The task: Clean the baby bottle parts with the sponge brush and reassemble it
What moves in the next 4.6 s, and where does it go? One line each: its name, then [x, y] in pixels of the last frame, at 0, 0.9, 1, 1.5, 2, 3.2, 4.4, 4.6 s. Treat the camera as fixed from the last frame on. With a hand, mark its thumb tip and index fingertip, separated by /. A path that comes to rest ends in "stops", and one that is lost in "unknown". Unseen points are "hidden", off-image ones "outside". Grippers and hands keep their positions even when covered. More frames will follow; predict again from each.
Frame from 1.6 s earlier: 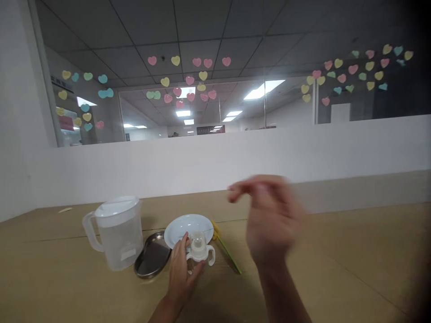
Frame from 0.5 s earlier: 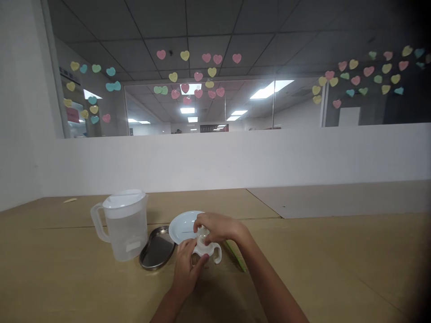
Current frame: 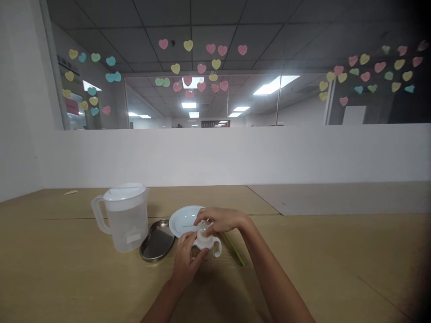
clear dome bottle cap: [205, 230] [204, 230] [204, 231] [203, 217] hidden hidden hidden hidden
white screw collar ring: [205, 238] [205, 238] [205, 238] [205, 238] [205, 238] [203, 238] [201, 205] [199, 208]
clear silicone nipple: hidden hidden hidden [206, 229] [206, 229] hidden [204, 200] [202, 202]
clear straw with white weighted end: hidden hidden hidden hidden hidden hidden [201, 224] [192, 221]
left hand: [206, 247]/[204, 235] [207, 248]/[203, 235] [206, 249]/[202, 235] [207, 248]/[201, 234] [207, 248]/[203, 232] [209, 250]/[202, 237] [204, 251]/[196, 225] [198, 244]/[195, 224]
right hand: [206, 236]/[194, 226] [200, 240]/[197, 229] [200, 238]/[198, 229] [195, 222]/[198, 212] [199, 227]/[201, 222] [209, 245]/[194, 237] [211, 198]/[203, 195] [208, 200]/[200, 197]

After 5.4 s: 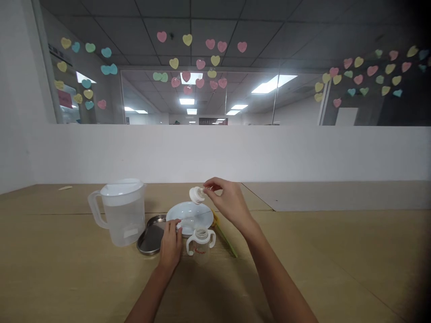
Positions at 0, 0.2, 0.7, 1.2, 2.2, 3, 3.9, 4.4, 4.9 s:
white screw collar ring: [197, 195] [197, 208] [205, 239] [208, 245] [209, 248] [182, 226] [180, 228] [186, 228] [186, 228]
clear silicone nipple: [202, 192] [203, 208] [213, 241] [214, 247] [216, 247] [223, 224] [203, 219] hidden hidden
left hand: [180, 228]/[182, 222] [179, 228]/[180, 219] [205, 251]/[202, 229] [206, 253]/[207, 240] [212, 263]/[210, 240] [185, 229]/[179, 223] [184, 228]/[186, 227] [115, 222]/[101, 222] [107, 223]/[111, 224]
right hand: [207, 189]/[203, 188] [208, 207]/[202, 206] [219, 251]/[211, 245] [218, 251]/[212, 243] [216, 246]/[214, 243] [224, 226]/[226, 226] [204, 216]/[204, 220] [221, 229]/[214, 236] [209, 245]/[205, 237]

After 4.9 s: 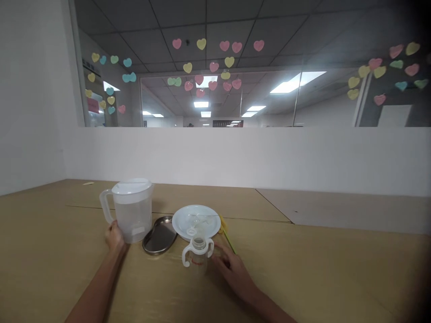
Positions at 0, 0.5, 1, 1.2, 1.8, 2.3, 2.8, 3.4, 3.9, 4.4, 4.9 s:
translucent plastic pitcher: [133, 211] [150, 207] [159, 209] [162, 210] [166, 212] [130, 206] [138, 210] [132, 211] stops
yellow sponge brush with green handle: [226, 234] [226, 234] [226, 234] [226, 234] [226, 234] [226, 234] [226, 234] [227, 235] [238, 235] [235, 226] [223, 222]
left hand: [117, 219]/[121, 221] [121, 207]/[122, 206] [132, 208]/[129, 205] [134, 208]/[131, 204] [138, 206]/[142, 204] [109, 222]/[113, 221] [114, 222]/[118, 221] [113, 227]/[114, 226] [184, 210]/[186, 210] [204, 220]/[202, 220] [201, 215]/[201, 218]
right hand: [213, 254]/[210, 244] [211, 254]/[208, 242] [213, 251]/[212, 252] [213, 251]/[212, 252] [213, 251]/[212, 252] [213, 251]/[212, 252] [214, 252]/[212, 253] [232, 246]/[227, 240] [239, 246]/[238, 252] [237, 238]/[235, 242] [230, 238]/[227, 242]

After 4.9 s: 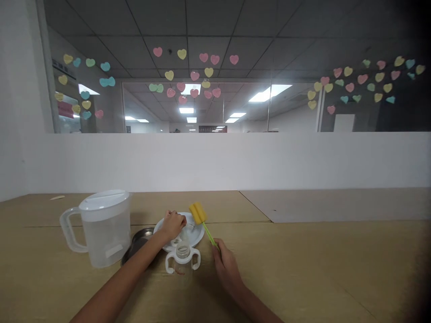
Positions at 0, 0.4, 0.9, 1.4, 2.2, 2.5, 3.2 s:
clear straw with white weighted end: hidden hidden hidden hidden [168, 231] [170, 230] [146, 222]
yellow sponge brush with green handle: [205, 227] [202, 226] [201, 224] [207, 221] [191, 236] [199, 233] [195, 238]
left hand: [184, 222]/[185, 226] [182, 229]/[189, 227] [181, 229]/[189, 228] [180, 220]/[189, 221] [170, 232]/[172, 234] [168, 232]/[170, 231] [144, 224]/[142, 225]
right hand: [212, 244]/[209, 247] [208, 243]/[203, 244] [208, 240]/[201, 240] [212, 235]/[208, 238] [207, 251]/[200, 244] [213, 246]/[208, 242] [212, 248]/[206, 243]

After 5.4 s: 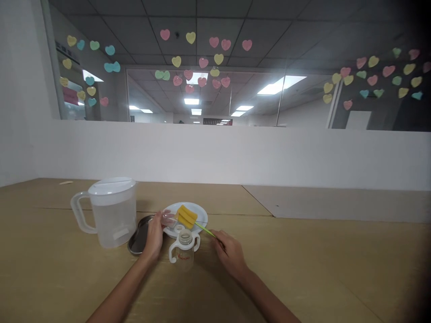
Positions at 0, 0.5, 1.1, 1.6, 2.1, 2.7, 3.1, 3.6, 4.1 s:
clear dome bottle cap: hidden [170, 223] [150, 214] [151, 224] [149, 224] [147, 223] stops
yellow sponge brush with green handle: [198, 224] [196, 231] [204, 219] [202, 222] [202, 222] [201, 224] [206, 217] [205, 221] [201, 224]
right hand: [215, 237]/[207, 233] [216, 240]/[208, 233] [221, 234]/[215, 228] [220, 235]/[214, 230] [220, 235]/[213, 230] [219, 236]/[213, 231] [223, 232]/[217, 229] [221, 235]/[214, 233] [217, 237]/[210, 231]

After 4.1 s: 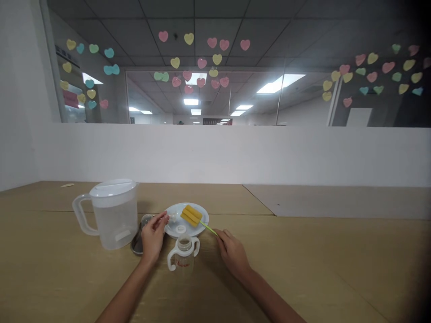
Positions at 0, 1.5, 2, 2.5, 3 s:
white screw collar ring: [181, 230] [179, 227] [176, 218] [149, 221] hidden
clear silicone nipple: [172, 218] [155, 221] [155, 221] hidden hidden
yellow sponge brush with green handle: [202, 223] [206, 217] [196, 230] [201, 221] [199, 224]
left hand: [168, 216]/[167, 212] [185, 227]/[181, 229] [174, 212]/[175, 210] [152, 222]/[151, 216] [148, 228]/[147, 224]

